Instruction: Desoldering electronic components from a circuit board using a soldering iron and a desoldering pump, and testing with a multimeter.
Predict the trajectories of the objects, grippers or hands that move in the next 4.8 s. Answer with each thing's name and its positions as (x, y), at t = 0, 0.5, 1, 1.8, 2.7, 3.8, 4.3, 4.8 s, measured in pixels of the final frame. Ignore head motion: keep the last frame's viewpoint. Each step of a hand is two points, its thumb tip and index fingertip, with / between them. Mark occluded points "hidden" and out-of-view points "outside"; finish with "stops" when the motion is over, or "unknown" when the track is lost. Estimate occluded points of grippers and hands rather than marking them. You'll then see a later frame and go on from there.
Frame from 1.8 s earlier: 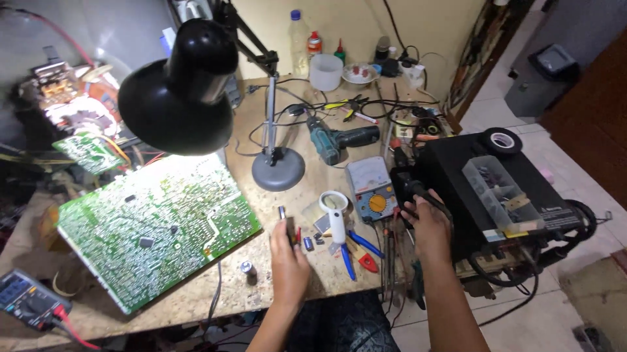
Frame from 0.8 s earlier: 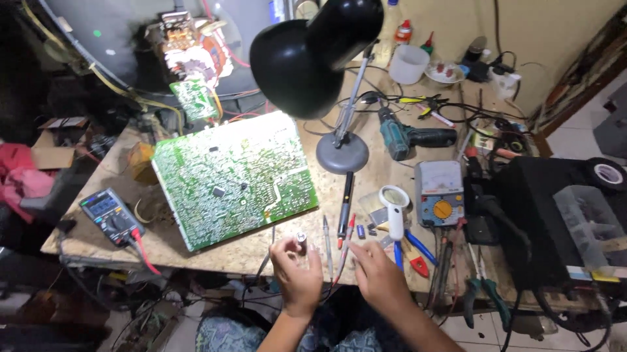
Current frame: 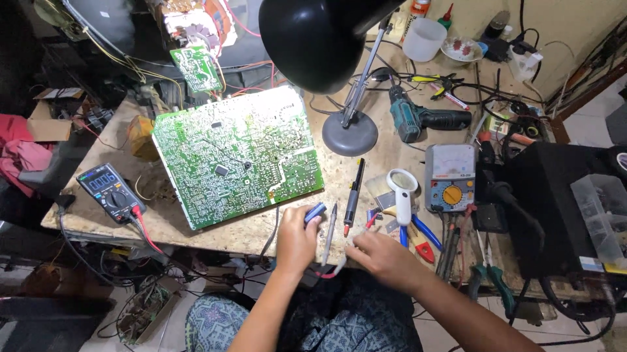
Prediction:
cylindrical capacitor with silver top: (315, 212) (306, 217) (307, 222) (305, 219) (309, 218) (307, 219) stops
grey multimeter probe with red tip and red lead: (362, 235) (354, 247) (364, 237) (355, 239) (339, 235) (333, 239) stops
grey multimeter probe with black lead: (329, 235) (329, 235) (329, 235) (326, 256) stops
left hand: (315, 220)/(313, 208) (308, 226)/(304, 212) (311, 229)/(307, 216) (325, 259)/(322, 258) (315, 224)/(309, 210) (306, 228)/(304, 214) stops
right hand: (361, 258)/(350, 252) (350, 256)/(344, 234) (361, 244)/(357, 228) (350, 256)/(345, 246) (334, 248)/(331, 237) (329, 257)/(324, 244) stops

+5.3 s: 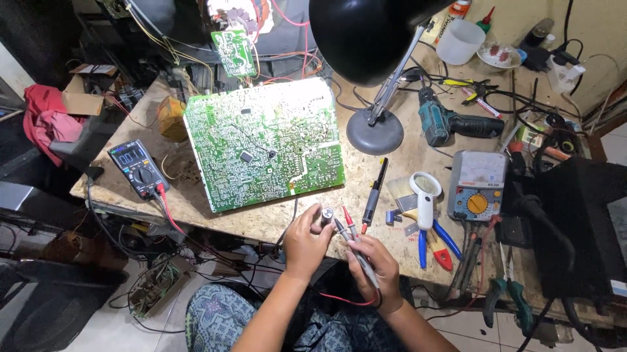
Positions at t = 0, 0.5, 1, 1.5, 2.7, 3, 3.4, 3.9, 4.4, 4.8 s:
grey multimeter probe with red tip and red lead: (360, 242) (371, 251) (376, 216) (366, 214) (367, 208) stops
grey multimeter probe with black lead: (356, 251) (285, 244) (284, 224) (291, 219) (298, 215) stops
left hand: (333, 227)/(322, 208) (316, 229)/(313, 218) (306, 213)/(312, 208) (311, 213)/(319, 211) stops
right hand: (350, 256)/(349, 244) (355, 251)/(353, 237) (356, 208)/(352, 200) (346, 212)/(343, 212) stops

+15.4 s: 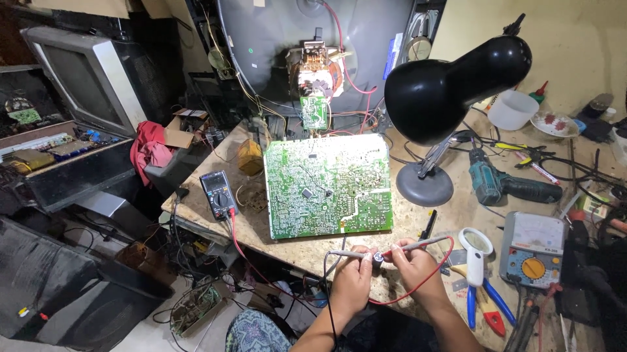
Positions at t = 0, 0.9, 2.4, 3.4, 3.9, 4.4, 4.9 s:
cylindrical capacitor with silver top: (377, 259) (377, 259) (377, 259) (377, 259) (377, 259) (378, 261) (403, 243)
grey multimeter probe with red tip and red lead: (414, 245) (415, 246) (419, 249) (438, 305) (434, 283) stops
grey multimeter probe with black lead: (350, 254) (350, 254) (360, 260) (425, 304) (421, 284) stops
left hand: (368, 255)/(376, 250) (368, 255)/(376, 251) (365, 258)/(372, 251) (407, 291)/(407, 266) (378, 277)/(369, 256) (384, 266)/(379, 253) (410, 249)/(404, 237)
right hand: (395, 247)/(386, 260) (395, 247)/(385, 259) (398, 249)/(398, 254) (420, 302)/(423, 293) (447, 265)/(430, 248) (519, 316)/(525, 305) (538, 320)/(554, 317)

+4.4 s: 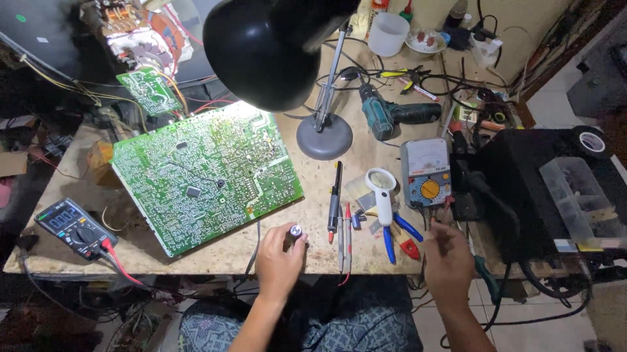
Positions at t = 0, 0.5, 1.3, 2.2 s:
cylindrical capacitor with silver top: (295, 234) (315, 206) stops
black desoldering pump with orange tip: (334, 201) (334, 201) (334, 201) (327, 248)
black soldering iron: (476, 182) (476, 182) (482, 187) (468, 215)
left hand: (302, 237)/(295, 224) (323, 210)/(315, 198) (327, 217)/(328, 216) (317, 265)/(327, 246)
right hand: (424, 239)/(428, 226) (439, 237)/(450, 229) (508, 211)/(506, 200) (457, 257)/(461, 256)

